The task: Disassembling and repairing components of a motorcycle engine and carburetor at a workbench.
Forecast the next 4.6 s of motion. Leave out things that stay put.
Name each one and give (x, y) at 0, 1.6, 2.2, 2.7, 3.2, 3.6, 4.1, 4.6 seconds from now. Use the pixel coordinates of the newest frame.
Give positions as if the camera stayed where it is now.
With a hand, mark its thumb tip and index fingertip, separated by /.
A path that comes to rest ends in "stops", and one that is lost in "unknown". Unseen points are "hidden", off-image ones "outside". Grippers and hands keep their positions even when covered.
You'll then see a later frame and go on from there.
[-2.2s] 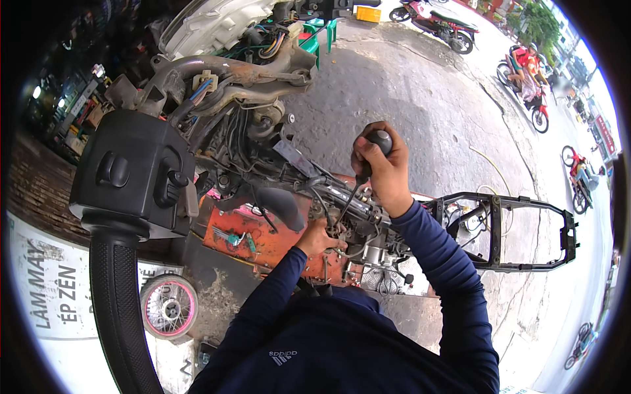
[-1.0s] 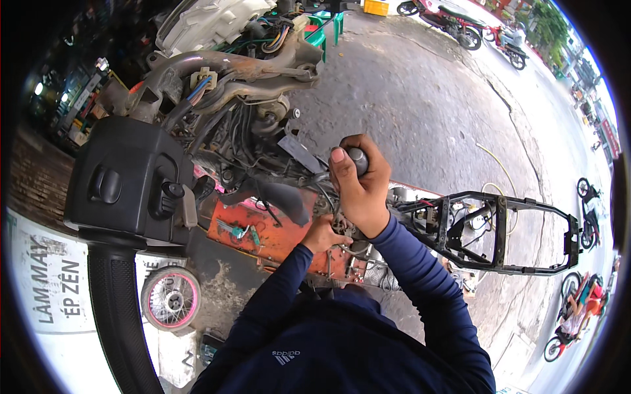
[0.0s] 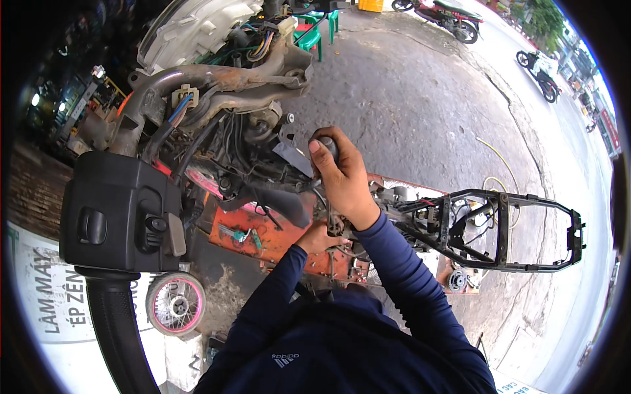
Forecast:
black-handled screwdriver: (323, 163) (337, 181) (334, 155) (340, 173) (338, 173) (332, 178) (331, 183) (333, 174)
carburetor body with hose: (336, 230) (333, 239) (330, 240) (332, 241) (329, 239) stops
left hand: (345, 242)/(339, 229) (338, 237)/(340, 230) stops
right hand: (312, 144)/(314, 145) (352, 123)/(339, 138) (331, 130)/(332, 127) (338, 130)/(331, 133) (341, 129)/(333, 143) (332, 157)/(336, 149) (333, 171)/(325, 157) (323, 190)/(327, 184)

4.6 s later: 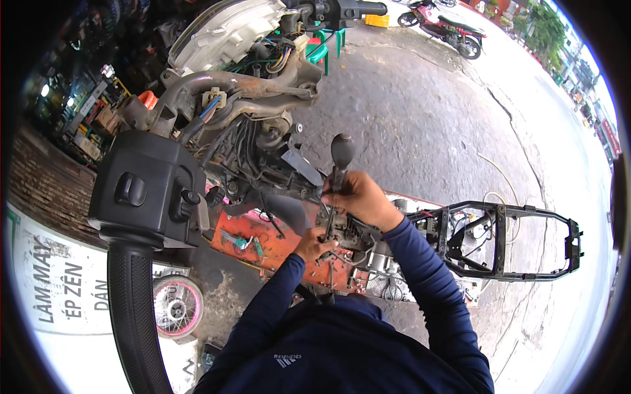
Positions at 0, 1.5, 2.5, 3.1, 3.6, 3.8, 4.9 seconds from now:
black-handled screwdriver: (336, 182) (333, 185) (337, 186) (334, 186) (329, 185) (337, 186) (359, 189)
right hand: (326, 197)/(330, 192) (326, 211)/(330, 209) (330, 207)/(329, 200) (329, 209)/(329, 205) (328, 210)/(325, 203) (329, 208)/(330, 204) (349, 210)/(357, 205)

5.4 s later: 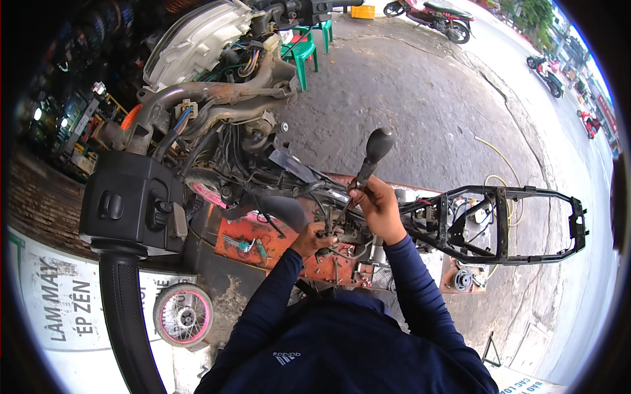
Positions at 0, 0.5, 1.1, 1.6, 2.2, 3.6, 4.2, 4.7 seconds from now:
black-handled screwdriver: (362, 177) (359, 178) (354, 175) (345, 171) (346, 169) (338, 161) (345, 160) (351, 156)
right hand: (351, 193)/(356, 192) (350, 194)/(356, 193) (345, 195)/(347, 191) (339, 197)/(341, 195) (337, 189)/(342, 187) (336, 185)/(338, 180) (340, 187)/(340, 182) (348, 176)/(342, 174)

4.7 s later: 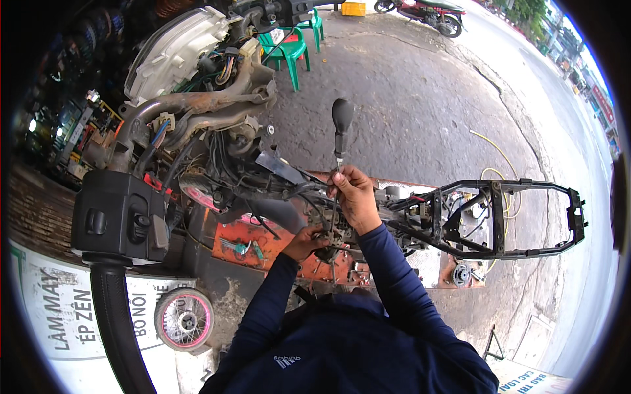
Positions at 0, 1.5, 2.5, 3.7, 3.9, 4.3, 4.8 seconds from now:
black-handled screwdriver: (339, 156) (331, 158) (334, 165) (334, 172) (341, 172) (332, 173) (351, 167)
carburetor body with hose: (328, 243) (323, 243) (321, 244) (318, 245) stops
right hand: (337, 177)/(331, 175) (329, 184)/(322, 166) (323, 120)/(342, 117) (331, 143)/(339, 132) (341, 137)/(348, 125) (329, 137)/(339, 129) (354, 139)/(359, 129)

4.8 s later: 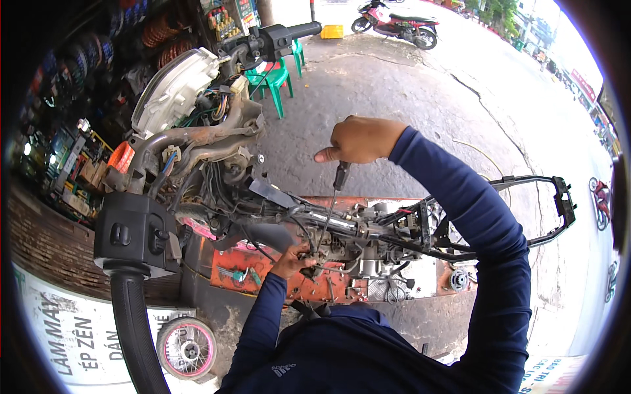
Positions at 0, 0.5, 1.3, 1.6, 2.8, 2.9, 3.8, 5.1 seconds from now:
black-handled screwdriver: (338, 187) (326, 193) (448, 248) (421, 316) hidden hidden hidden hidden
carburetor body with hose: (312, 263) (313, 263) (326, 267) (334, 266) (332, 271) (335, 271) (331, 271) (335, 279)
throttle cable with carburetor cap: (305, 234) (307, 234) (314, 245) (318, 248) (310, 250) (313, 249) (316, 245) (315, 238)
left hand: (315, 261)/(319, 250) (315, 260)/(320, 251) (330, 268)/(336, 258) (331, 265)/(335, 256) (322, 265)/(326, 256) (323, 264)/(327, 256) (322, 258)/(328, 253) (318, 245)/(325, 240)
right hand: (339, 161)/(342, 151) (325, 163)/(332, 151) (482, 214)/(471, 219) (447, 311)/(440, 316) (352, 302)/(357, 286) (350, 298)/(358, 279) (325, 281)/(338, 260) (328, 291)/(345, 271)

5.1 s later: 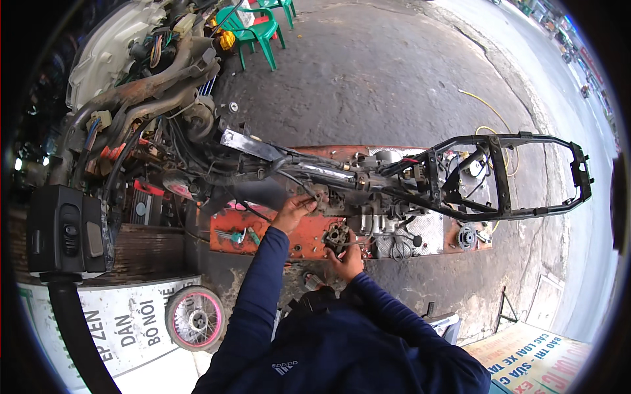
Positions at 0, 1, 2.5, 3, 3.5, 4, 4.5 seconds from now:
carburetor body with hose: (336, 237) (342, 242) (357, 220) (339, 221) (339, 221) (344, 218) (347, 212)
throttle cable with carburetor cap: (311, 193) (318, 183) (306, 194) (305, 194) (304, 191) (308, 188) (306, 195)
left hand: (315, 201)/(322, 194) (330, 192)/(325, 185) (327, 194)/(319, 190) (330, 197)/(324, 195) (333, 197)/(326, 195) (337, 193)/(328, 194) (312, 196)/(315, 199)
right hand: (328, 250)/(347, 228) (332, 255)/(351, 229) (357, 234)/(357, 201) (345, 238)/(335, 200) (346, 236)/(339, 201) (348, 235)/(342, 199) (351, 228)/(346, 194)

